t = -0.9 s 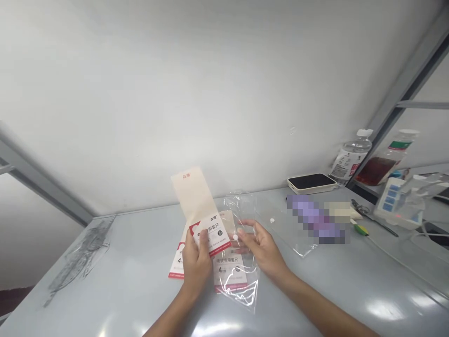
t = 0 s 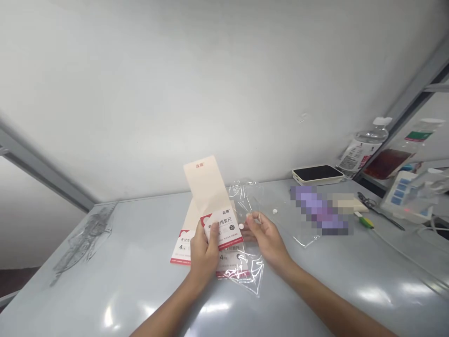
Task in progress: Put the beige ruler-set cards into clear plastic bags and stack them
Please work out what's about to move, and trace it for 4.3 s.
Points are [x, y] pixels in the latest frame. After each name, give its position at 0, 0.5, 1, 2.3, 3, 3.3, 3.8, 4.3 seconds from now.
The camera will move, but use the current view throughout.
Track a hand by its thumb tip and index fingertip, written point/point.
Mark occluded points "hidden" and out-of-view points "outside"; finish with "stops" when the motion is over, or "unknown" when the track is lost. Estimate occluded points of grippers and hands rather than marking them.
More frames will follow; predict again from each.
beige ruler-set card: [213, 203] [220, 205] [203, 201] [237, 220] [231, 242] [228, 253] [232, 265] [228, 264]
clear plastic bag: [246, 238] [249, 236] [246, 236] [251, 226] [248, 232] [245, 250] [250, 257] [246, 259]
left hand: [217, 225]/[218, 224] [221, 228]/[224, 234] [208, 223]/[211, 225] [238, 242]/[237, 253] unknown
right hand: [248, 216]/[246, 225] [240, 228]/[247, 214] [241, 227]/[239, 230] [252, 214]/[245, 213] [248, 219]/[245, 221] [239, 234]/[232, 221] [238, 236]/[231, 227] [238, 231]/[231, 224]

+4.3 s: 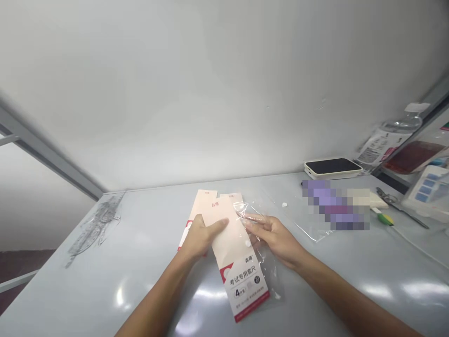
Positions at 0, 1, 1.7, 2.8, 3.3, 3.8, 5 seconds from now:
beige ruler-set card: [235, 256] [243, 266] [241, 274] [249, 278] [249, 238] [243, 241] [250, 242]
clear plastic bag: [253, 251] [257, 261] [258, 272] [258, 277] [251, 238] [244, 241] [251, 241]
left hand: [229, 220]/[231, 226] [231, 222]/[234, 223] [234, 231]/[238, 230] [239, 229]/[240, 237] [230, 216]/[225, 233] [234, 227]/[225, 242] [241, 231]/[244, 241]
right hand: [247, 223]/[238, 216] [249, 221]/[239, 231] [248, 223]/[245, 226] [248, 228]/[245, 233] [249, 222]/[242, 226] [239, 235]/[233, 231] [248, 232]/[240, 233]

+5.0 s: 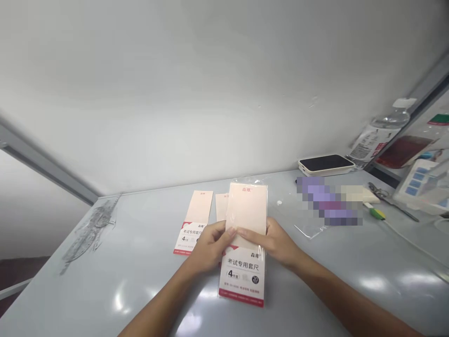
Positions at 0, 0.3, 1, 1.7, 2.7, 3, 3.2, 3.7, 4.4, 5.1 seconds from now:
beige ruler-set card: [245, 242] [246, 245] [236, 229] [237, 237] stops
clear plastic bag: [246, 241] [247, 244] [237, 229] [238, 238] stops
beige ruler-set card: [194, 221] [194, 221] [194, 221] [194, 221] [188, 222] [214, 223] [229, 232] [233, 236] [225, 229] [220, 221]
clear plastic bag: [296, 211] [296, 211] [296, 211] [296, 211] [280, 210] [245, 211] [233, 225] [233, 234] [250, 234] [252, 229]
left hand: [236, 231]/[239, 241] [236, 233]/[236, 245] [227, 221]/[220, 239] [206, 226]/[196, 220] [198, 211]/[187, 196] [214, 212]/[218, 206] [228, 220]/[238, 220] [229, 227]/[237, 215] [231, 226]/[229, 206] [224, 224]/[212, 200]
right hand: [242, 232]/[235, 233] [242, 232]/[237, 236] [244, 221]/[240, 212] [262, 218]/[266, 207] [266, 211]/[274, 216] [251, 220]/[248, 222] [234, 241]/[224, 235] [236, 229]/[244, 205] [240, 229]/[237, 223] [241, 225]/[237, 219]

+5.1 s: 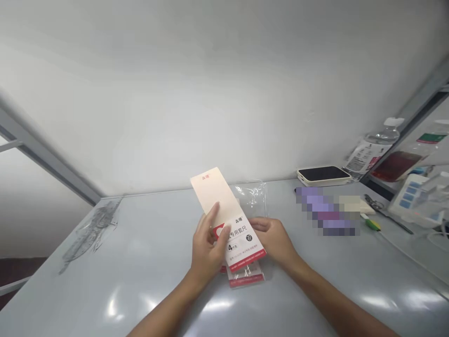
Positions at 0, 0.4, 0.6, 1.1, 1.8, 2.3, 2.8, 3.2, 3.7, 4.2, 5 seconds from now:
beige ruler-set card: [227, 219] [209, 206] [203, 203] [218, 214] [233, 237] [227, 250] [234, 261] [232, 262] [233, 269] [235, 270] [244, 270]
clear plastic bag: [253, 232] [257, 232] [256, 230] [255, 229] [252, 236] [246, 247] [250, 254] [250, 255] [250, 262] [251, 264] [251, 270]
left hand: [226, 227]/[215, 204] [213, 215]/[200, 197] [211, 215]/[197, 196] [221, 222]/[211, 202] [227, 226]/[217, 205] [212, 212]/[196, 197] [221, 220]/[208, 200] [213, 213]/[223, 215] [214, 215]/[216, 232] [216, 218]/[207, 234] [225, 223]/[232, 222]
right hand: [242, 229]/[238, 224] [248, 223]/[244, 223] [249, 222]/[244, 223] [249, 219]/[244, 223] [245, 225]/[242, 230] [239, 237]/[237, 245] [244, 225]/[237, 231] [242, 228]/[233, 223] [244, 221]/[233, 223] [247, 219]/[235, 225] [247, 221]/[235, 230]

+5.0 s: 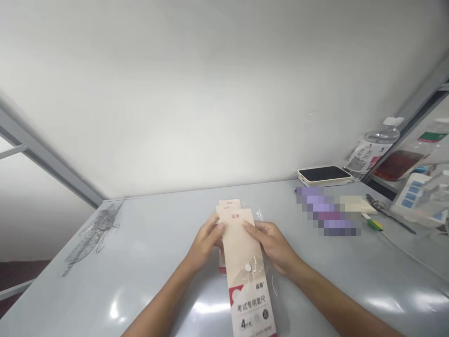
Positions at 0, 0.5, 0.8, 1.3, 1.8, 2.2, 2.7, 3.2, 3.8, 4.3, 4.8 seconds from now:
beige ruler-set card: [246, 271] [241, 257] [244, 258] [248, 252] [231, 250] [233, 259] [235, 259] [249, 248] [249, 249] [245, 249] [242, 251]
clear plastic bag: [252, 271] [244, 255] [247, 256] [249, 251] [232, 248] [234, 256] [236, 257] [250, 246] [249, 248] [245, 248] [243, 250]
left hand: [225, 224]/[233, 224] [234, 230]/[236, 233] [226, 222]/[234, 239] [235, 231]/[233, 246] [224, 218]/[227, 237] [231, 229]/[233, 244] [219, 230]/[225, 229] [227, 227]/[225, 236] [234, 231]/[230, 227] [237, 233]/[238, 249] [238, 234]/[237, 248]
right hand: [248, 222]/[236, 231] [242, 229]/[233, 231] [250, 220]/[241, 228] [246, 222]/[244, 232] [241, 232]/[234, 234] [240, 239]/[232, 242] [241, 241]/[232, 243] [248, 223]/[243, 224] [252, 222]/[244, 219] [249, 220]/[243, 222] [248, 224]/[242, 226]

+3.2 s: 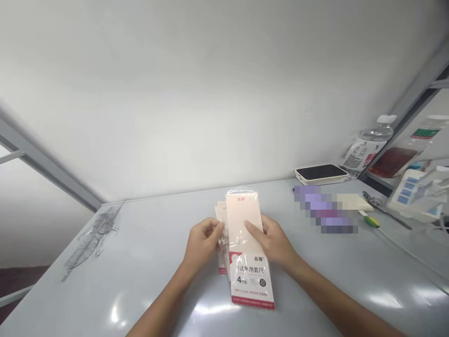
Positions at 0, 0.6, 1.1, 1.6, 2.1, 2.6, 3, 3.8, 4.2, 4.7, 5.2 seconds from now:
beige ruler-set card: [248, 248] [247, 249] [243, 249] [241, 251] [235, 236] [235, 246] [235, 247] [235, 246] [244, 243] [246, 250] [246, 250]
clear plastic bag: [248, 246] [248, 247] [244, 248] [242, 250] [235, 236] [236, 246] [235, 247] [235, 246] [244, 241] [247, 249] [247, 249]
left hand: [225, 227]/[224, 236] [232, 232]/[228, 228] [235, 234]/[236, 249] [236, 234]/[236, 248] [225, 227]/[223, 241] [226, 232]/[213, 251] [229, 233]/[218, 249] [221, 236]/[219, 248] [229, 237]/[229, 243] [231, 243]/[234, 243] [230, 243]/[232, 254]
right hand: [246, 223]/[241, 224] [250, 222]/[242, 219] [247, 220]/[242, 222] [246, 224]/[240, 226] [239, 232]/[235, 227] unknown

